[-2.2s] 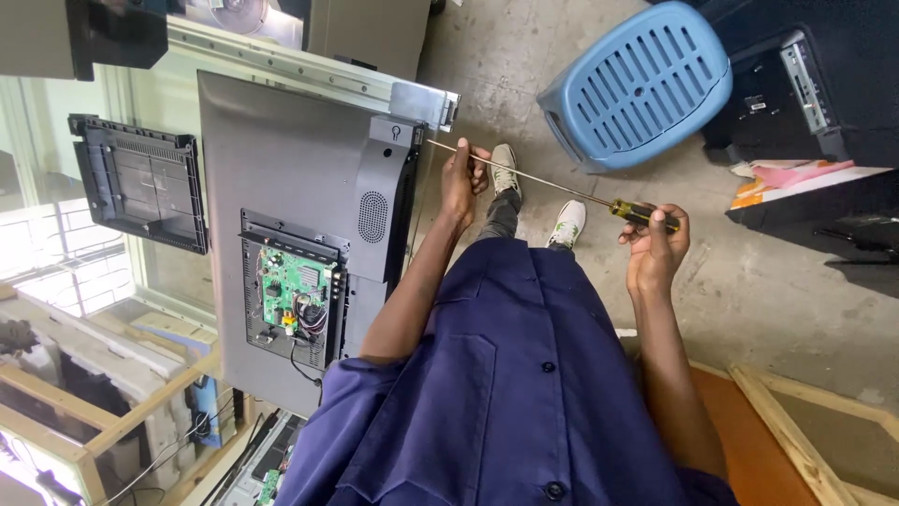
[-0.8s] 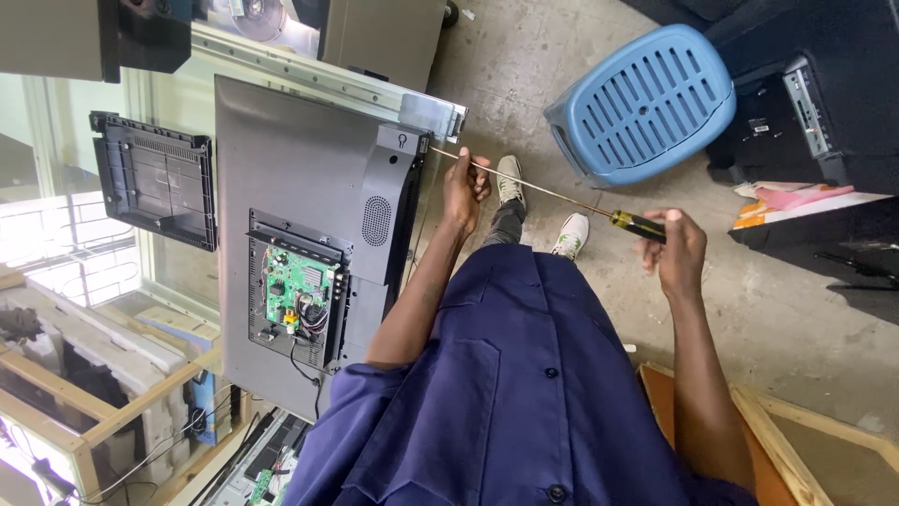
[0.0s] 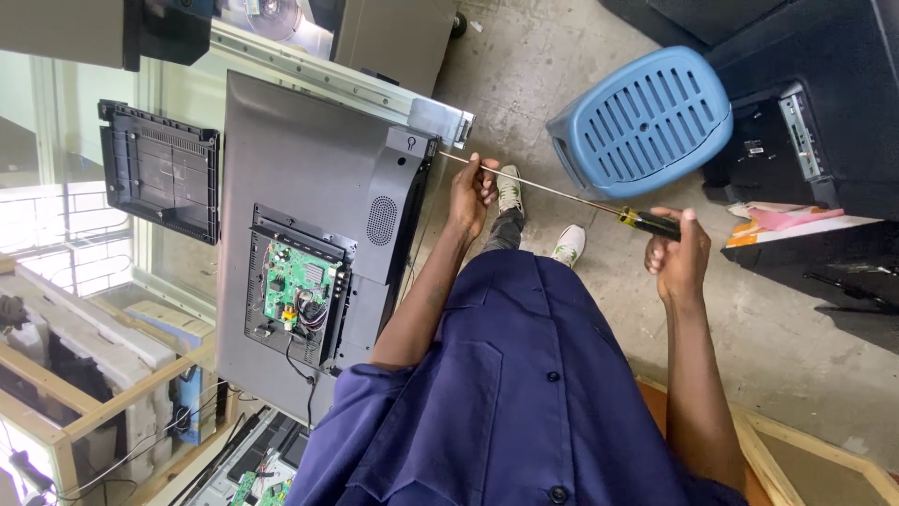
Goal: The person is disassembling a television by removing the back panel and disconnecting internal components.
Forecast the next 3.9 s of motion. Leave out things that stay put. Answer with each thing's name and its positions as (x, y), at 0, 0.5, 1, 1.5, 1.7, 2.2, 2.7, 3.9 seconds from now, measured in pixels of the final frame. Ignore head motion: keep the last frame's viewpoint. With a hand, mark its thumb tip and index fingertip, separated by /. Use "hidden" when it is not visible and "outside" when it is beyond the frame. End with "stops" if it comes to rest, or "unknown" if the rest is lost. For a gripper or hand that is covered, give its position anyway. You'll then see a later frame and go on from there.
long screwdriver with black and yellow handle: (565, 194) (571, 191) (570, 188) (574, 198) (572, 200) (579, 210) (628, 246) (506, 243)
left hand: (475, 154)/(496, 162) (475, 155)/(495, 160) (480, 155)/(496, 161) (467, 160)/(486, 155) (454, 161)/(468, 147) (449, 169)/(464, 145) (450, 209)/(461, 208) (416, 425)/(418, 416)
right hand: (678, 216)/(660, 210) (669, 221)/(672, 205) (626, 221)/(630, 195) (543, 179)/(538, 189) (543, 188)/(538, 186) (553, 200)/(548, 205) (595, 244)/(590, 235) (463, 341)/(452, 342)

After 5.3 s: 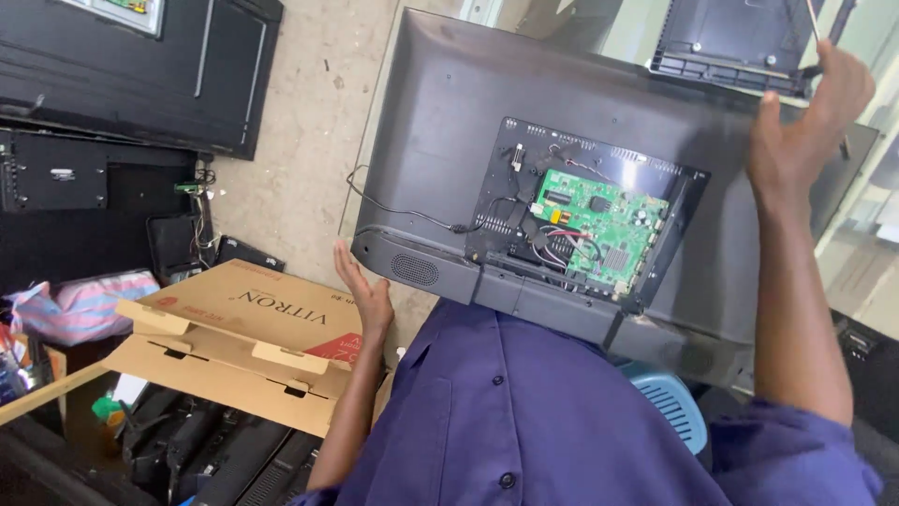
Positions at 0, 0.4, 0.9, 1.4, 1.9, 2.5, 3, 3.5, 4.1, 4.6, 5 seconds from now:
long screwdriver with black and yellow handle: (825, 63) (828, 134) stops
long black TV cover with speaker grilles: (545, 308) (550, 297) (553, 272) (552, 278) (550, 280) (548, 283) (548, 287) (548, 292) stops
left hand: (382, 282)/(345, 244) (366, 251)/(371, 242) (366, 252)/(373, 248) (367, 248)/(375, 242) (368, 245)/(375, 239) (365, 248)/(367, 250) (361, 250)/(365, 246) (361, 251)/(362, 242) stops
right hand: (780, 96)/(824, 50) (725, 378)/(747, 395) (704, 361)/(699, 363) (706, 365)/(689, 356) (703, 368)/(685, 357) (703, 371)/(686, 354) (698, 377)/(686, 360) (695, 381)/(687, 364) (697, 376)/(685, 356) (701, 377)/(689, 351) (700, 384)/(692, 354)

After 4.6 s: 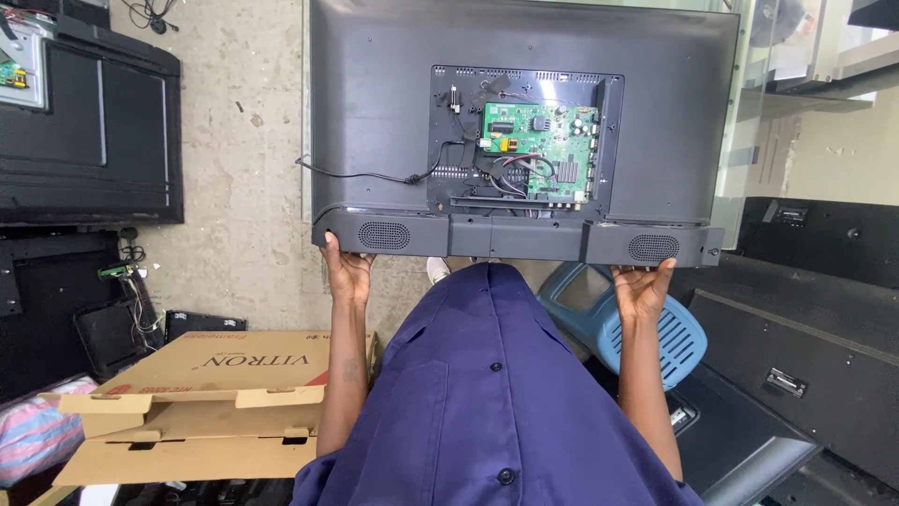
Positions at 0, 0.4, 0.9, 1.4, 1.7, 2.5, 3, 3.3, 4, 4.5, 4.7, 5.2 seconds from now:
left hand: (328, 231)/(322, 220) (328, 237)/(322, 226) (328, 236)/(323, 226) (311, 238)/(327, 221) (313, 235)/(329, 220) (310, 235)/(325, 220) (312, 210)/(320, 219) (323, 217)/(320, 221) (306, 229)/(317, 224) (311, 235)/(318, 231) stops
right hand: (673, 253)/(656, 238) (674, 260)/(659, 240) (674, 259)/(658, 240) (672, 268)/(658, 237) (672, 268)/(654, 241) (664, 271)/(651, 244) (660, 274)/(653, 253) (663, 274)/(657, 253) (684, 269)/(658, 238) (683, 281)/(657, 255) (678, 276)/(656, 261) (673, 273)/(660, 255)

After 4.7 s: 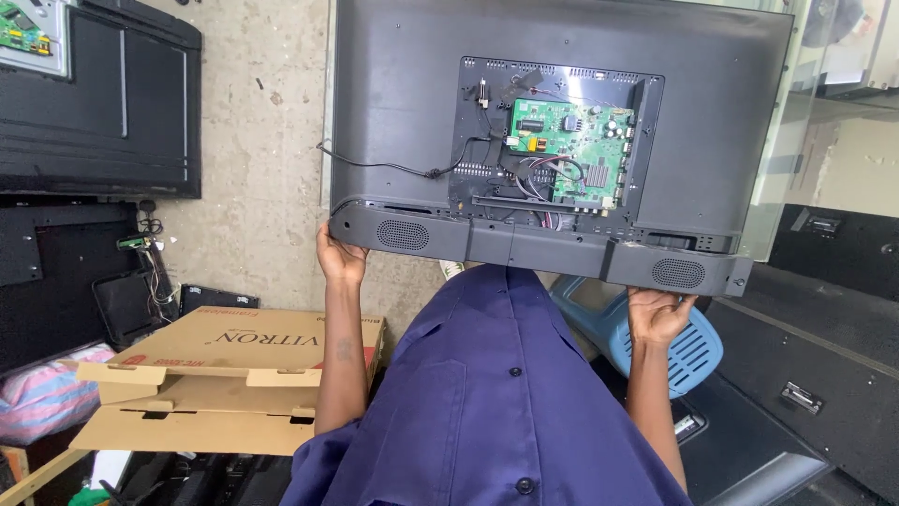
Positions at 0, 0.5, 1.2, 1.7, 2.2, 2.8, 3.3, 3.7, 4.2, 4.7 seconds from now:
long black TV cover with speaker grilles: (538, 253) (537, 253) (540, 253) (540, 254) (537, 259) (535, 241) (552, 212) (549, 211) (547, 210) (531, 247)
left hand: (324, 222)/(335, 218) (324, 225)/(334, 221) (327, 232)/(330, 227) (322, 242)/(324, 236) (304, 254)/(313, 250) (279, 219)/(293, 223) (280, 183)/(291, 181) (274, 179)/(289, 174) (274, 183)/(288, 175) (282, 233)/(294, 225)
right hand: (700, 289)/(678, 273) (694, 285)/(682, 266) (702, 292)/(679, 260) (697, 288)/(675, 268) (697, 297)/(678, 283) (724, 283)/(701, 267) (769, 264)/(752, 230) (770, 259)/(756, 227) (766, 258)/(745, 232) (712, 303)/(701, 285)

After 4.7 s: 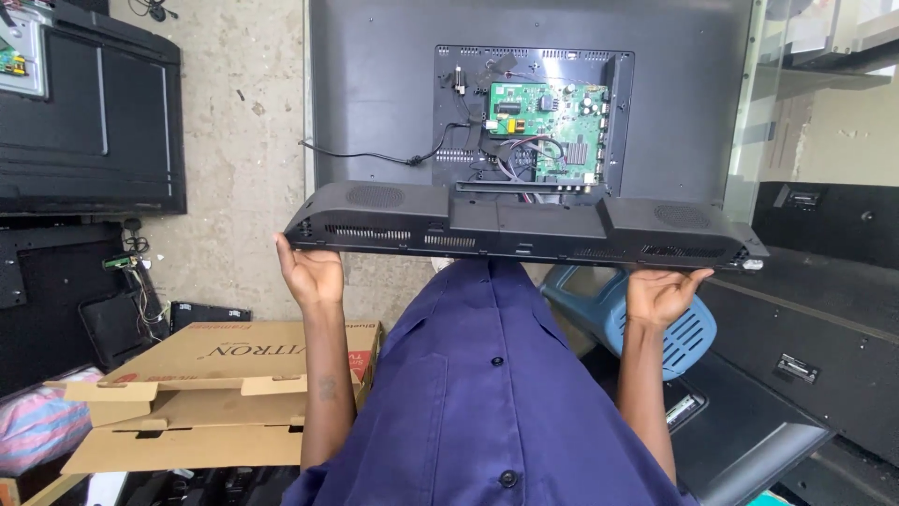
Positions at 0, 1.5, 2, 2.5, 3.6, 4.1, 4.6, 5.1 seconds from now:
long black TV cover with speaker grilles: (524, 231) (497, 242) (413, 232) (349, 225) (524, 229) stops
left hand: (275, 229)/(286, 221) (329, 244)/(334, 230) unknown

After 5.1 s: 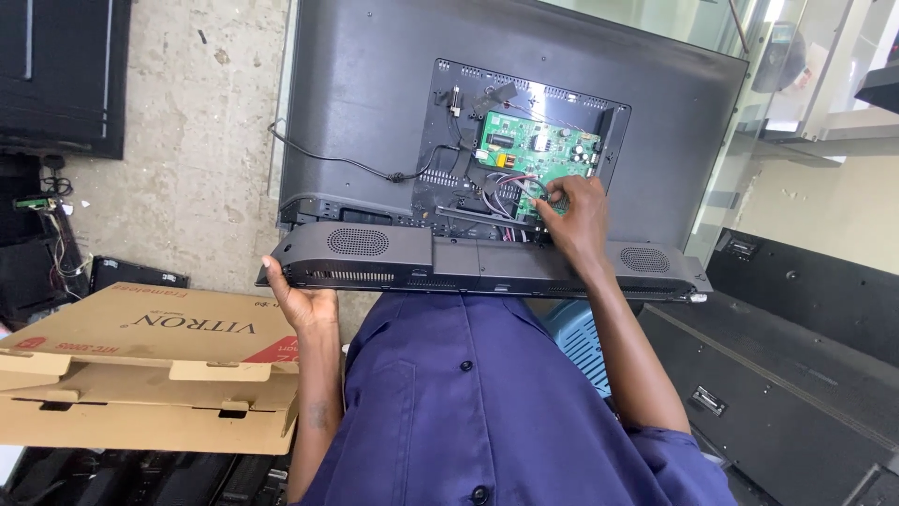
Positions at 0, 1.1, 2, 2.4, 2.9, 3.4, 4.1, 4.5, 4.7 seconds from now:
right hand: (535, 201)/(545, 191) (530, 196)/(533, 189) (516, 220)/(515, 212) (590, 166)/(588, 160) (710, 25)/outside (533, 191)/(530, 185) (544, 183)/(536, 176) (541, 185)/(532, 173) (536, 178)/(530, 171)

